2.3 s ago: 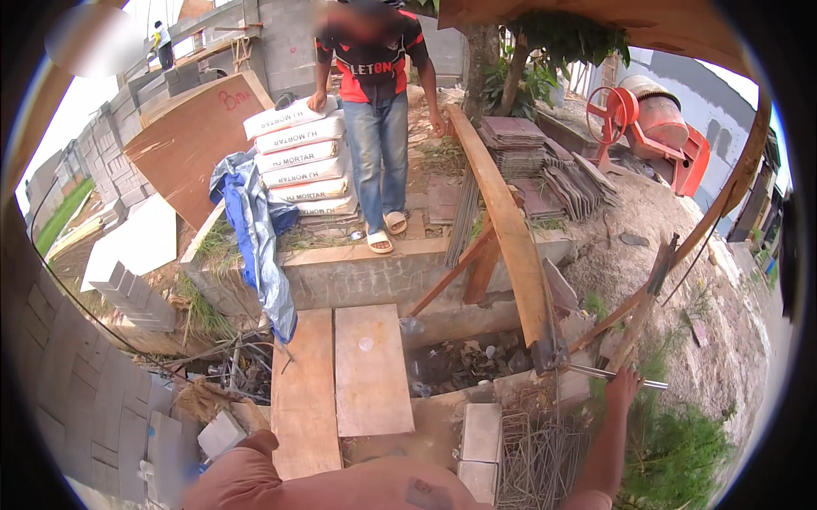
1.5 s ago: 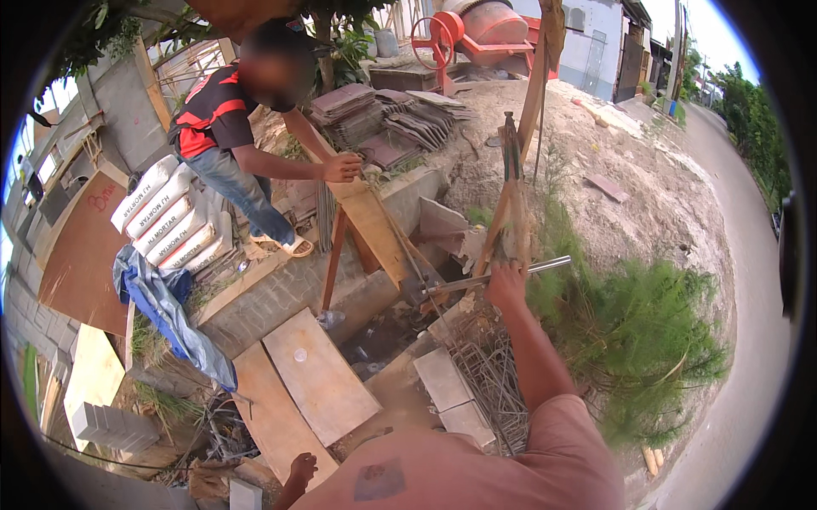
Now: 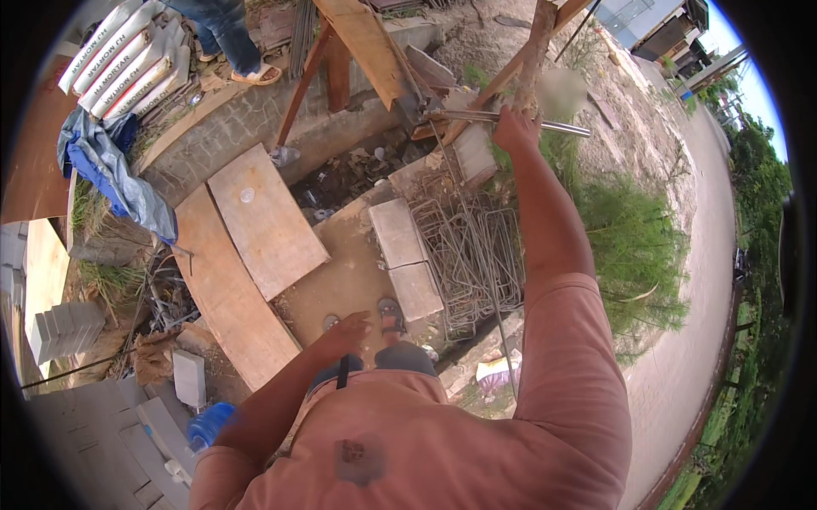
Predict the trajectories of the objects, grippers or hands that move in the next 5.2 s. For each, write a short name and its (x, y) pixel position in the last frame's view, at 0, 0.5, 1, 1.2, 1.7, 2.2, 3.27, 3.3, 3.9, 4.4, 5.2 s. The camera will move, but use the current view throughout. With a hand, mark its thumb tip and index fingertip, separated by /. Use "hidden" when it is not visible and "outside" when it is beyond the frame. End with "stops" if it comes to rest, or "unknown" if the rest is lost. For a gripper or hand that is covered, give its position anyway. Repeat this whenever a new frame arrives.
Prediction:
chrome-handled rebar bending wrench: (508, 120) (505, 109) (512, 132) (503, 152) (487, 169) (479, 180) (437, 209) (437, 208) (408, 205) (467, 209) (446, 193)
steel rebar rod: (428, 112) (438, 145) (428, 108) (423, 110) (420, 107) (419, 113) (439, 128) (440, 125) (441, 136) (448, 125) (414, 111)
left hand: (371, 331)/(370, 318) (512, 364)/(515, 378) (437, 361)/(434, 382) (329, 336)/(327, 352) (281, 325)/(271, 345) (270, 328)/(261, 349) (208, 190)/(198, 194) (208, 189)/(199, 193) (215, 143)/(205, 145) (240, 169)/(229, 177) (256, 169)/(240, 170)
right hand: (506, 127)/(508, 115) (506, 129)/(505, 110) (507, 138)/(514, 125) (490, 156)/(502, 147) (477, 169)/(488, 172) (506, 227)/(520, 233) (429, 255)/(426, 274) (431, 253)/(427, 270) (388, 251)/(388, 265) (472, 252)/(472, 264) (451, 242)/(463, 247)

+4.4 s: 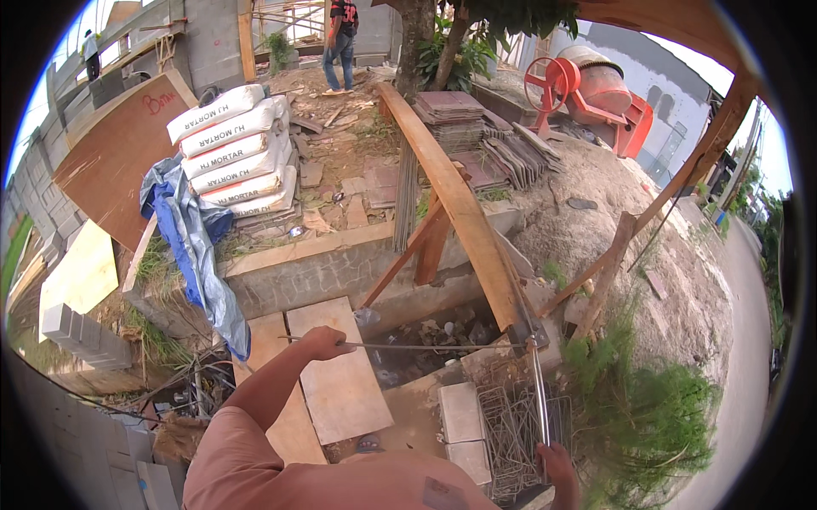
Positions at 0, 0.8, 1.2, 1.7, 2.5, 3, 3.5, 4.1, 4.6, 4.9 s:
chrome-handled rebar bending wrench: (541, 408) (525, 395) (597, 364) (637, 341) (607, 272) (575, 369) (559, 406) (558, 415) (561, 424) (561, 428)
steel rebar rod: (527, 326) (511, 314) (531, 164) (481, 144) (505, 142) (519, 297) (522, 325) (529, 327) (507, 334) (509, 338)
left hand: (348, 349)/(332, 348) (365, 355)/(347, 349) (308, 295)/(288, 307) (313, 362)/(303, 380) (295, 368)/(280, 383) (362, 343)/(344, 350) (372, 331)/(352, 334) (378, 314)/(360, 316) (362, 347)/(345, 352) (360, 350)/(343, 354)
right hand: (541, 443)/(539, 451) (524, 435)/(532, 438) (572, 414)/(575, 421) (606, 389)/(607, 391) (590, 314)/(589, 305) (567, 405)/(573, 409) (550, 441)/(557, 448) (539, 448)/(544, 455) (541, 458)/(545, 462) (542, 462)/(548, 465)

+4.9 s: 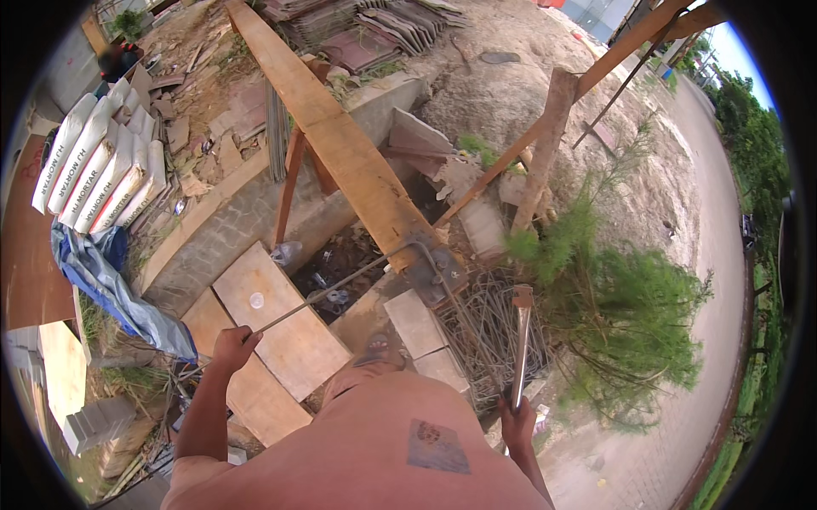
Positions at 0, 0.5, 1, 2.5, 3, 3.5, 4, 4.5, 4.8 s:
chrome-handled rebar bending wrench: (520, 360) (540, 343) (536, 327) (537, 332) (508, 359) (513, 363) (511, 357) (512, 359) (532, 346)
steel rebar rod: (430, 259) (432, 268) (427, 262) (422, 228) (433, 242) (435, 245) (433, 237) (437, 242) (434, 244)
left hand: (259, 336)/(247, 345) (280, 378)/(266, 388) (290, 388)/(280, 400) (266, 323)/(255, 333) (251, 280)/(238, 289) (306, 266)/(294, 271) (309, 255)/(298, 261) stops
right hand: (501, 404)/(511, 405) (534, 384)/(547, 387) (532, 366)/(544, 367) (514, 367)/(524, 371) (492, 388)/(499, 393) (494, 390)/(498, 394) (493, 383)/(497, 388) (495, 389)/(499, 394) (520, 394)/(531, 399)

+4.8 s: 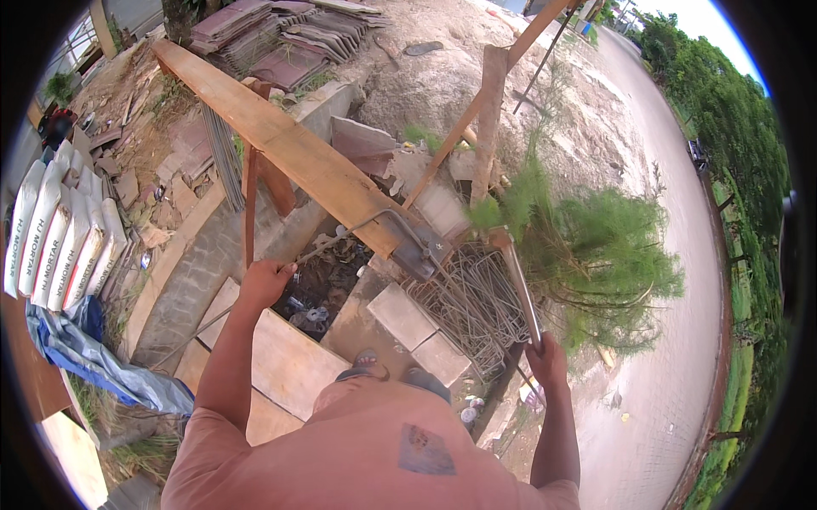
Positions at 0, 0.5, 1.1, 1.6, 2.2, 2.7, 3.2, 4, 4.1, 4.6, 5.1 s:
chrome-handled rebar bending wrench: (525, 298) (510, 284) (498, 247) (492, 242) (507, 241) (498, 292) (488, 308) (456, 329) (456, 330) (487, 326) (473, 330)
steel rebar rod: (407, 231) (402, 237) (399, 245) (392, 236) (406, 209) (409, 200) (397, 204) (407, 210) (409, 212) (419, 231) (415, 222)
left hand: (294, 266)/(284, 276) (287, 273)/(273, 285) (282, 277)/(267, 292) (279, 272)/(266, 278) (425, 441)/(416, 423) (321, 422)/(316, 429) (278, 396)/(267, 404) (245, 348)/(232, 353) (244, 347)/(231, 351) (218, 317)/(213, 316) (219, 316)/(213, 316)
right hand: (528, 345)/(540, 347) (539, 292)/(542, 288) (523, 236)/(523, 232) (533, 233)/(534, 229) (545, 250)/(547, 250) (510, 319)/(520, 313) (500, 337)/(510, 336) (470, 374)/(479, 386) (467, 376)/(475, 387) (495, 381)/(505, 387) (482, 382)/(493, 390)

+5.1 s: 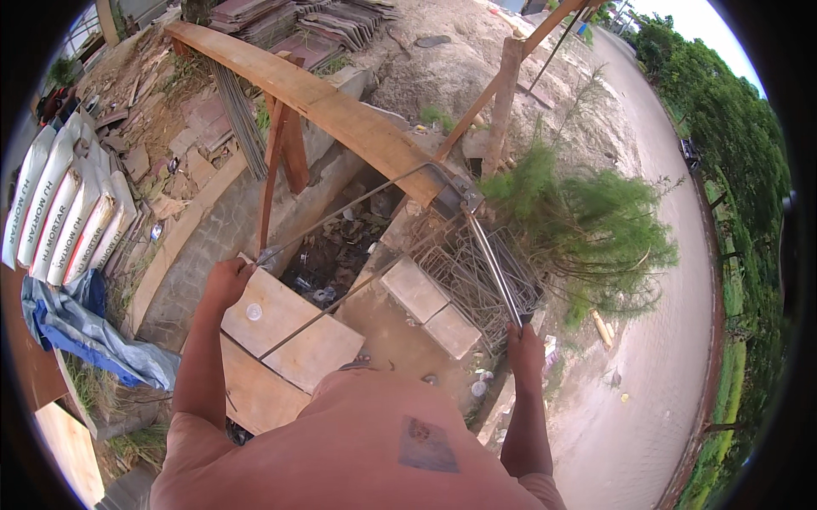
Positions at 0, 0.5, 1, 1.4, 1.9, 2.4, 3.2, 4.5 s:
chrome-handled rebar bending wrench: (499, 278) (513, 274) (505, 275) (494, 268) (486, 278) (519, 228) (551, 271) (473, 179)
steel rebar rod: (447, 180) (451, 186) (451, 186) (451, 186) (453, 173) (501, 37) (478, 86) (428, 99)
left hand: (253, 266)/(244, 268) (520, 330)/(531, 321) (517, 329)/(519, 330) (496, 306)/(511, 289) (358, 213)/(345, 231) (487, 205)/(498, 222) (417, 43)/(445, 76) (371, 151)/(311, 128)
right hand: (510, 325)/(520, 335) (519, 326)/(530, 325) (513, 334)/(523, 331) (509, 330)/(518, 331) (491, 323)/(501, 328) (506, 294)/(505, 292) (533, 331)/(533, 330) (483, 228)/(487, 218)

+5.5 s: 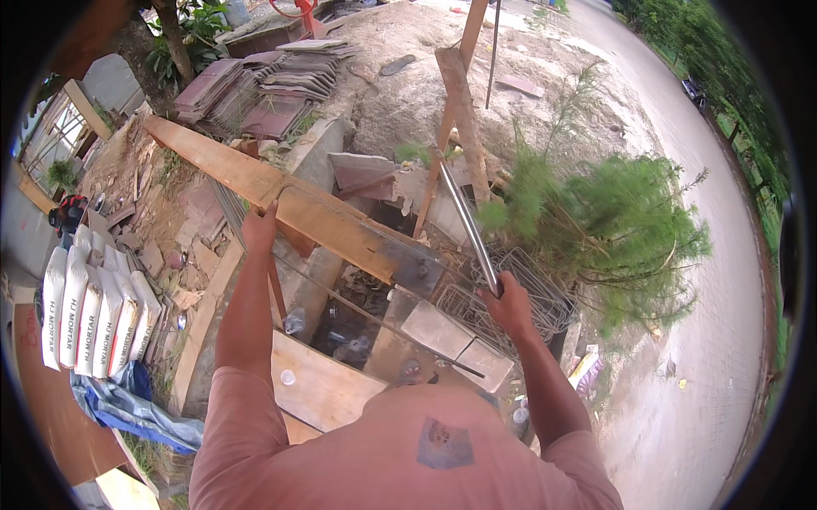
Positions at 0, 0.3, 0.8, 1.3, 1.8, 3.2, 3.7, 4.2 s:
chrome-handled rebar bending wrench: (474, 233) (482, 256) (453, 244) (504, 275) (485, 268) (519, 253) (518, 258) (525, 272)
steel rebar rod: (272, 204) (295, 221) (289, 198) (281, 197) (275, 194) hidden (271, 193) (273, 186)
left hand: (274, 203)/(266, 216) (302, 217)/(289, 218) (316, 200)/(294, 188) (304, 205)/(289, 191) (299, 200)/(278, 186) unknown
right hand: (485, 292)/(500, 289) (478, 304)/(494, 304) (453, 286)/(468, 286) (512, 333)/(524, 330) (488, 323)/(505, 322) (537, 213)/(547, 208) (539, 223)/(548, 221) (559, 253)/(566, 255)

